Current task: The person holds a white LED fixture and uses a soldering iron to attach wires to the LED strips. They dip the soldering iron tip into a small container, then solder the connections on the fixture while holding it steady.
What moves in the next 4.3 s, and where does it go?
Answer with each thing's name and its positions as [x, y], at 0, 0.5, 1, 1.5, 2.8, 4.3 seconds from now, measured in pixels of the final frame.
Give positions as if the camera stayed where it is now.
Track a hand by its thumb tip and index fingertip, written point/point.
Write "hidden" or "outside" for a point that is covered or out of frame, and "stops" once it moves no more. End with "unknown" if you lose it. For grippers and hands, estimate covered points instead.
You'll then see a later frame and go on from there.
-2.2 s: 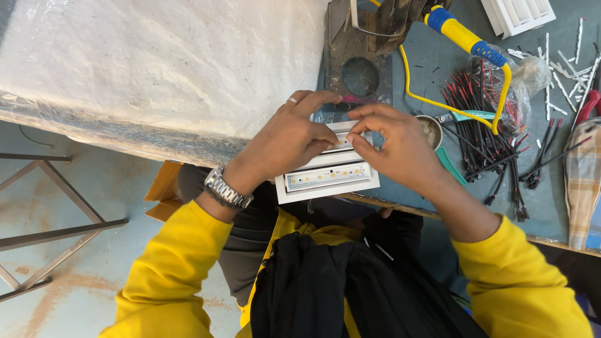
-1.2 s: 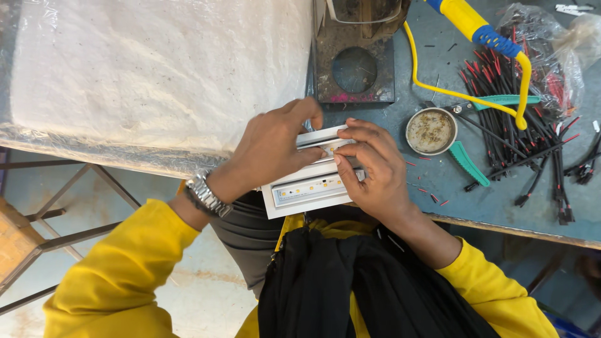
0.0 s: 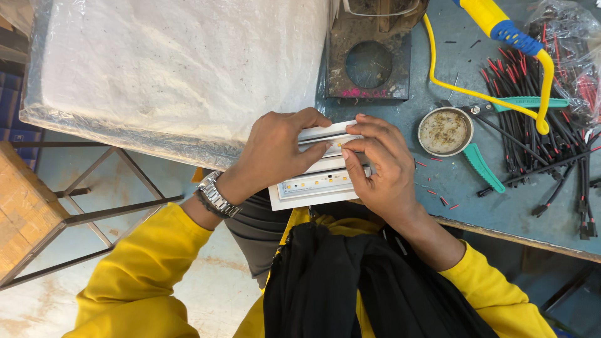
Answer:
left hand: [326, 146]/[324, 125] [320, 148]/[319, 144] [325, 148]/[324, 132] [320, 146]/[323, 132] [324, 186]/[329, 140] [324, 182]/[321, 146]
right hand: [344, 150]/[349, 148] [346, 149]/[350, 146] [344, 150]/[349, 147] [342, 151]/[340, 142] [354, 152]/[340, 144] [363, 161]/[342, 143]

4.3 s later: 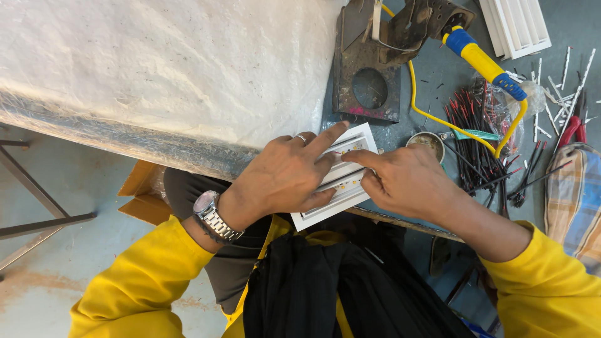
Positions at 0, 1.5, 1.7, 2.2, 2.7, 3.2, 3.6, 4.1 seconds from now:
left hand: [329, 191]/[327, 157] [325, 192]/[327, 156] [325, 193]/[326, 154] [325, 190]/[317, 162] [334, 189]/[328, 150] [333, 182]/[329, 156] [332, 159]/[330, 154] [320, 157]/[319, 155]
right hand: [367, 172]/[345, 155] [372, 174]/[340, 160] [363, 175]/[338, 154] [358, 176]/[355, 153] [344, 156]/[347, 151] [360, 155]/[359, 150] [372, 166]/[358, 150] [360, 171]/[353, 148]

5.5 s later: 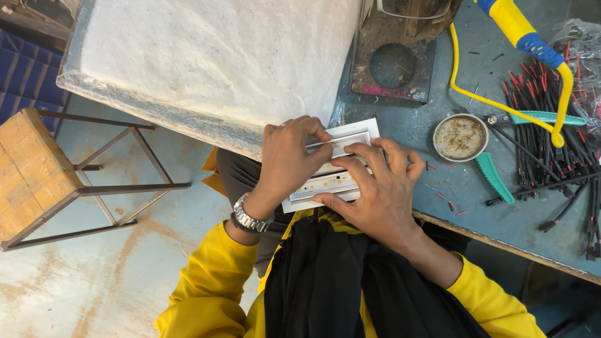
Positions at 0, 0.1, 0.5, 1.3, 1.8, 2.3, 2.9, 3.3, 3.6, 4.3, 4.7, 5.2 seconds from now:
yellow and blue soldering iron: [510, 20] [510, 20] [510, 20] [510, 20] [510, 20] [510, 20] [510, 20] [510, 20] [507, 23] outside [508, 199] [478, 182]
right hand: [316, 199]/[339, 164] [316, 198]/[338, 164] [318, 198]/[340, 165] [318, 198]/[341, 165] [316, 197]/[341, 164] [315, 197]/[340, 164] [503, 102]/[540, 60] [484, 30]/outside [478, 13]/outside outside [455, 177]/[463, 165] [421, 163]/[426, 151]

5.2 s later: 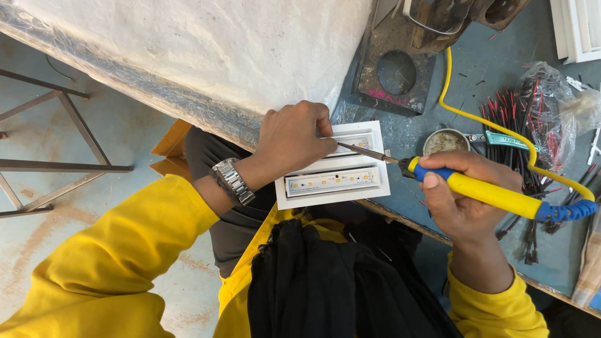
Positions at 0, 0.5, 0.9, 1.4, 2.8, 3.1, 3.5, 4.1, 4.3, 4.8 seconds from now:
yellow and blue soldering iron: [488, 194] [472, 211] [496, 204] [481, 198] outside [526, 78] stops
left hand: [328, 147]/[320, 145] [329, 146]/[321, 145] [329, 146]/[320, 144] [329, 147]/[320, 145] [321, 151]/[327, 126] [315, 150]/[324, 124] [312, 150]/[318, 128] [318, 147]/[318, 129] [313, 148]/[313, 139] [306, 211]/[309, 125]
right hand: [426, 171]/[429, 160] [412, 182]/[413, 170] [428, 177]/[432, 164] [417, 175]/[420, 163] [551, 25]/[550, 28] [490, 111]/[504, 77] [440, 192]/[449, 150] [421, 196]/[424, 172] [410, 203]/[407, 196] [312, 215]/[310, 183]

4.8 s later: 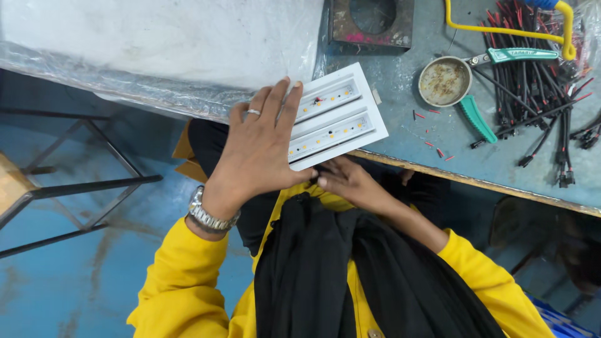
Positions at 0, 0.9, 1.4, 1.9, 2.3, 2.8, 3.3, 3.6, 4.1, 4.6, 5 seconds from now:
white LED light fixture: [326, 117] [260, 82] [216, 78] [238, 79] [222, 29] [216, 19] [218, 16] [204, 21] [323, 90] [330, 94] [329, 102]
black wire with connector: hidden hidden [540, 139] [540, 139] [540, 139] [540, 139] [549, 125] outside [430, 172] [402, 168] [389, 172]
left hand: [310, 176]/[293, 88] [277, 166]/[237, 99] [237, 134]/[212, 84] [247, 108]/[222, 56] [237, 65]/[210, 47] [222, 85]/[177, 45] [227, 81]/[176, 27] [227, 83]/[167, 10] [307, 170]/[342, 77] [312, 171]/[354, 84] [318, 183]/[351, 72]
right hand: [319, 179]/[314, 151] [399, 150]/[377, 114] [430, 203]/[432, 216] [480, 199]/[483, 199] [542, 175]/[534, 175] [563, 115]/[565, 116] [533, 138]/[561, 125] outside [454, 176]/[467, 164] [423, 175]/[431, 162] [412, 181]/[419, 171]

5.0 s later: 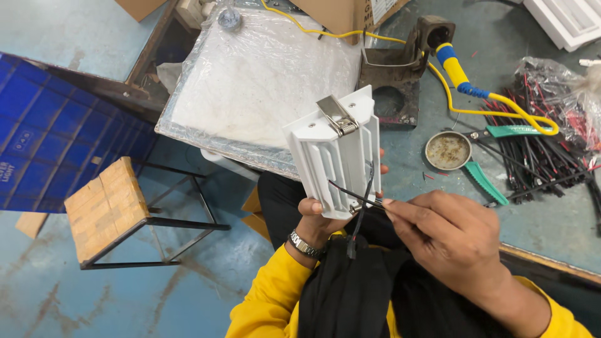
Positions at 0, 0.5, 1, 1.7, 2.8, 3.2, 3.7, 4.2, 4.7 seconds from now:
white LED light fixture: [336, 155] [333, 155] [329, 153] [334, 156] [327, 161] [360, 155] [372, 183] [352, 179] [346, 175]
black wire with connector: [370, 202] [364, 205] [363, 204] [370, 198] [363, 202] [396, 181] hidden hidden hidden
left hand: [321, 207]/[358, 139] [320, 206]/[354, 139] [317, 206]/[354, 140] [319, 209]/[357, 143] [319, 218]/[349, 148] [348, 210]/[341, 145] [359, 234]/[348, 184] [346, 233]/[334, 182] [341, 225]/[327, 177]
right hand: [393, 214]/[392, 203] [385, 218]/[382, 206] [383, 217]/[382, 207] [389, 215]/[386, 202] [374, 221]/[374, 204] [404, 189]/[405, 180] [387, 191]/[393, 159] [386, 198]/[392, 174] [386, 179]/[396, 153]

